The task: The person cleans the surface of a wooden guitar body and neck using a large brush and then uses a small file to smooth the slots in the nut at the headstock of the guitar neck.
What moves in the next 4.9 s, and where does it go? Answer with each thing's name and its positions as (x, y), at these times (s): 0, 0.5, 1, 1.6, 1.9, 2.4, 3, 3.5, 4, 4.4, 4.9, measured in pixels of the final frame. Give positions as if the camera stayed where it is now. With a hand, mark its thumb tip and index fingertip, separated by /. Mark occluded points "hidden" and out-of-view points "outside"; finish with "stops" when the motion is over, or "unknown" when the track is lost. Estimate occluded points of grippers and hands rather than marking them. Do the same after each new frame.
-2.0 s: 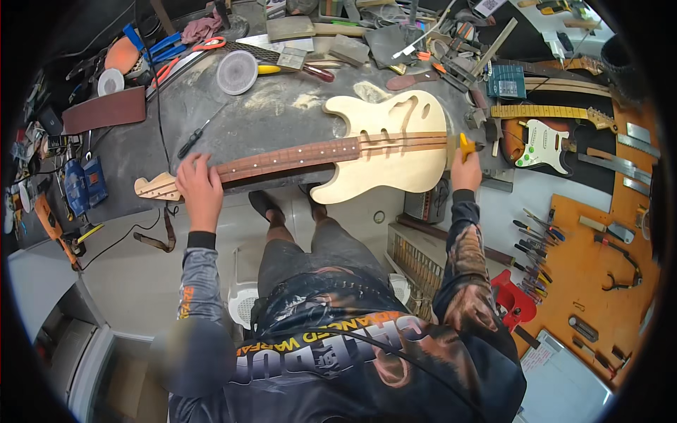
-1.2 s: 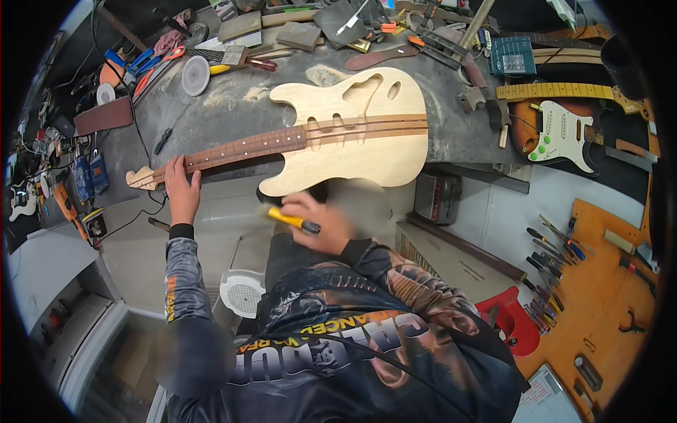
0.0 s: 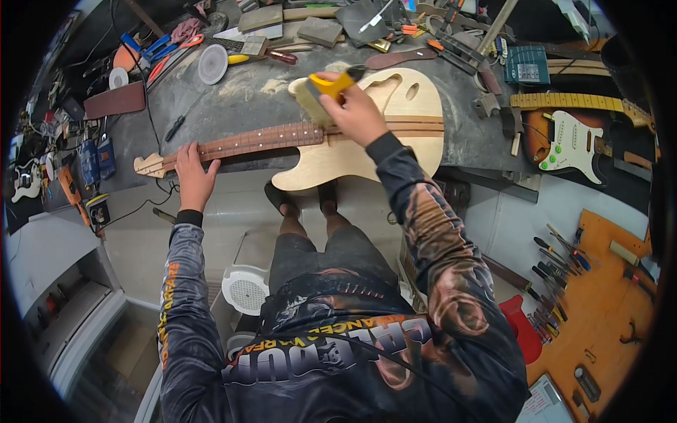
unfinished wooden guitar: (308, 133) (308, 133) (308, 133) (317, 121) (315, 132) (400, 106) (422, 121) (438, 126) (453, 188) (476, 191) (484, 177)
large yellow-handled brush: (326, 91) (296, 110) (274, 188) (114, 245) (55, 231) (42, 268) (269, 156) (265, 62) (255, 83) (246, 88) (310, 174)
left hand: (214, 160)/(196, 142) (219, 160)/(200, 141) (283, 198)/(280, 186) (119, 246)/(110, 243) (66, 226)/(56, 225) (34, 271)/(33, 268) (262, 137)/(283, 101) (245, 48)/(257, 17) (271, 86)/(277, 73) (259, 94)/(260, 79) (337, 180)/(368, 153)
right hand: (332, 96)/(330, 77) (305, 120)/(301, 100) (264, 161)/(269, 145) (249, 140)/(236, 131) (246, 156)/(230, 146) (331, 79)/(318, 24) (532, 186)/(589, 85) (548, 204)/(598, 109) (541, 294)/(584, 284) (548, 290)/(590, 273) (554, 267)/(604, 235)

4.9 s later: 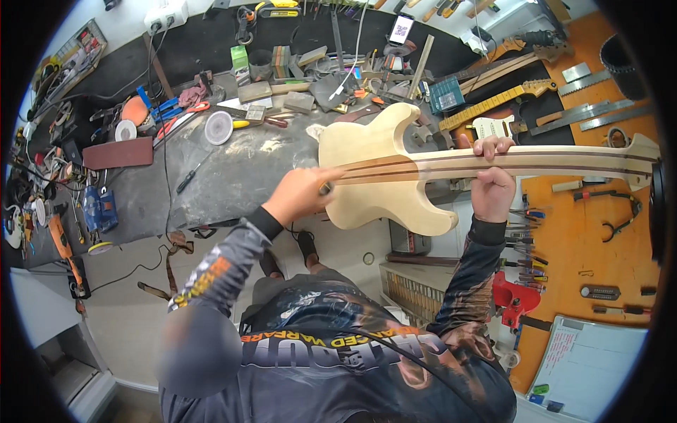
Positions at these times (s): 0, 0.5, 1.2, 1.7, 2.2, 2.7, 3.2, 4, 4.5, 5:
unfinished wooden guitar: (428, 166) (436, 154) (439, 172) (446, 179) (445, 192) (446, 197) (443, 197) (446, 202) (448, 198) (435, 208)
large yellow-handled brush: (325, 188) (394, 180) (316, 173) (353, 220) (311, 213) (319, 193) (332, 211) (364, 249) (340, 256) (287, 257)
left hand: (343, 189)/(359, 167) (397, 189)/(424, 161) (315, 174)/(313, 159) (349, 227)/(356, 206) (323, 214)/(328, 195) (331, 199)/(334, 180) (335, 221)/(343, 204) (357, 248)/(374, 211) (337, 260)/(356, 247) (292, 262)/(298, 255)
right hand: (483, 180)/(501, 150) (471, 165)/(490, 132) (492, 182)/(510, 155) (498, 194)/(514, 171) (493, 207)/(511, 191) (491, 212)/(508, 197) (492, 210)/(507, 197) (490, 212)/(505, 201) (488, 205)/(496, 202) (470, 220)/(477, 211)

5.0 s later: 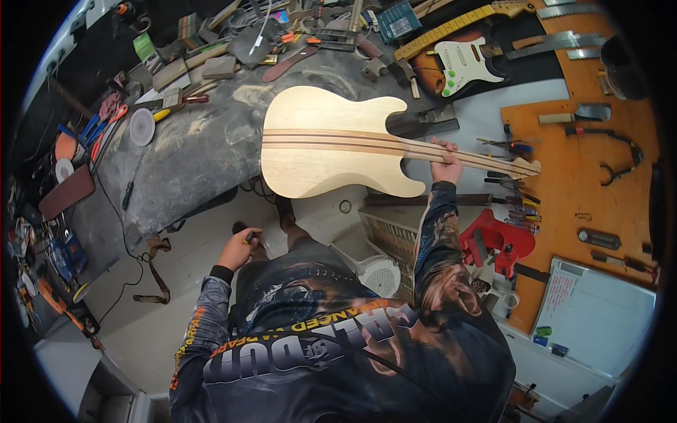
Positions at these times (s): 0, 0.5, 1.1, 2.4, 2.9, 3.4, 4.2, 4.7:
unfinished wooden guitar: (404, 148) (403, 147) (393, 110) (366, 82) (335, 72) (375, 123) (386, 145) (284, 92)
large yellow-handled brush: (251, 236) (254, 236) (279, 121) outside (303, 49) (252, 74) (222, 132) (148, 129)
left hand: (257, 240)/(261, 231) (260, 237)/(252, 232) (290, 126)/(283, 119) outside (312, 51)/(326, 39) (233, 51)/(249, 57) (219, 117)/(220, 118) (133, 118)/(144, 114)
right hand: (446, 159)/(454, 147) (455, 153)/(459, 141) (497, 100)/(478, 64) (514, 45)/(478, 6) (486, 9)/outside (556, 163)/(514, 97) (553, 186)/(516, 147) (449, 51)/(456, 14)

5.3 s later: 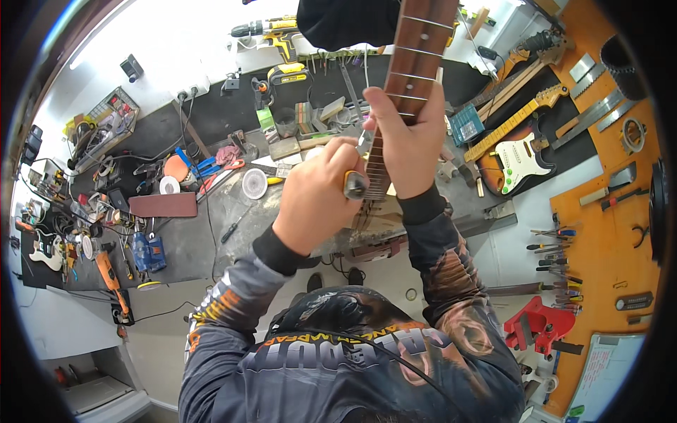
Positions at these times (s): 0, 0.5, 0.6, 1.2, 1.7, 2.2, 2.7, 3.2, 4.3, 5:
unfinished wooden guitar: (379, 169) (399, 189) (406, 190) (424, 197) (418, 188) (440, 203) (447, 191) (450, 183) (459, 187) (460, 189)
large yellow-handled brush: (357, 180) (311, 146) (317, 158) (305, 201) (292, 178) (319, 213) (384, 205) (398, 156) (391, 217) (393, 215)
left hand: (360, 173)/(359, 161) (278, 141)/(292, 136) (296, 153)/(308, 147) (288, 183)/(297, 185) (278, 166)/(287, 168) (307, 201)/(313, 202) (363, 206)/(363, 183) (372, 154)/(381, 144) (388, 213)/(392, 205) (391, 211)/(395, 202)
right hand: (369, 94)/(396, 88) (446, 92)/(460, 95) (470, 99)/(480, 102) (507, 129)/(508, 126) (457, 107)/(473, 104) (553, 159)/(547, 162) (544, 145)/(539, 143) (542, 141)/(532, 145) (551, 159)/(540, 163) (553, 161)/(539, 167)

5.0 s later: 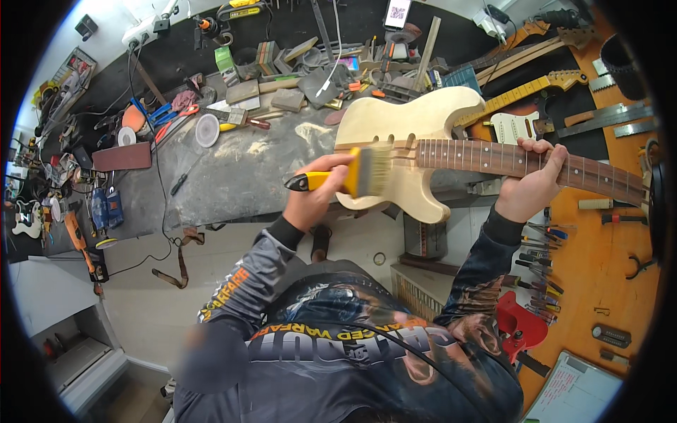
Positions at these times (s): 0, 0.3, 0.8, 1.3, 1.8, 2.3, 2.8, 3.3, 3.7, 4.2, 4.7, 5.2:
unfinished wooden guitar: (436, 154) (435, 158) (451, 156) (431, 158) (478, 161) (476, 171) (462, 176) (437, 184) (301, 231) (294, 185) (291, 192) (324, 176)
large yellow-handled brush: (347, 174) (328, 151) (382, 160) (554, 108) hidden hidden (494, 126) (257, 239) (246, 268) (213, 293) (174, 156) (179, 143)
left hand: (344, 170)/(352, 159) (325, 144)/(330, 137) (367, 146)/(377, 140) (516, 102)/(532, 87) unknown
right hand: (565, 147)/(546, 149) (565, 149)/(545, 152) (561, 144)/(545, 144) (552, 112)/(529, 82) (538, 94)/(497, 51) (527, 97)/(474, 47) (496, 131)/(497, 97) (449, 145)/(448, 127) (306, 208)/(290, 192) (275, 184)/(298, 194) (290, 196)/(311, 202) (289, 202)/(310, 197)

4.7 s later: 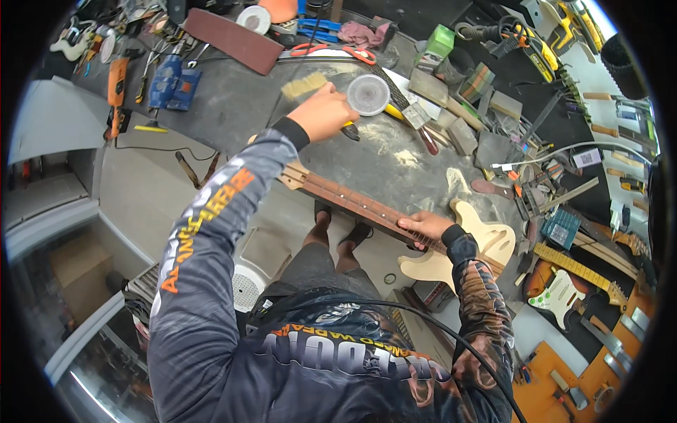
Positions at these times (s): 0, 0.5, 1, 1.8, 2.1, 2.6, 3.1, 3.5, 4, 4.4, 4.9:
unfinished wooden guitar: (415, 234) (449, 241) (454, 241) (441, 240) (441, 240) (430, 225) (429, 221) (426, 223) (435, 230) stops
large yellow-handled brush: (315, 94) (324, 77) stops
small file with dark handle: (310, 122) (310, 122) (310, 122) (310, 122) (310, 122) (310, 122) (310, 122) (310, 122) (311, 122) (326, 111) (316, 190)
small dark neck support block: (518, 237) (518, 237) (518, 237) (527, 245) (393, 228) (298, 204) (323, 183) (336, 160) stops
left hand: (337, 120)/(346, 117) (307, 123)/(322, 111) (271, 162)/(255, 147) (285, 194)/(275, 182) (366, 213)/(377, 205) (311, 212)/(299, 194) (336, 190)/(324, 172) (269, 157)/(258, 145) (299, 120)/(298, 111) (318, 123)/(320, 111) (305, 188)/(322, 185)
right hand: (399, 221)/(405, 232) (392, 224)/(405, 225) (404, 238)/(412, 216) (521, 241)/(531, 245) (391, 241)/(407, 205) (371, 204)/(370, 179) (364, 197)/(367, 174) (354, 198)/(356, 173) (334, 186)/(336, 164) (338, 173)/(345, 156) (359, 170)/(344, 164)

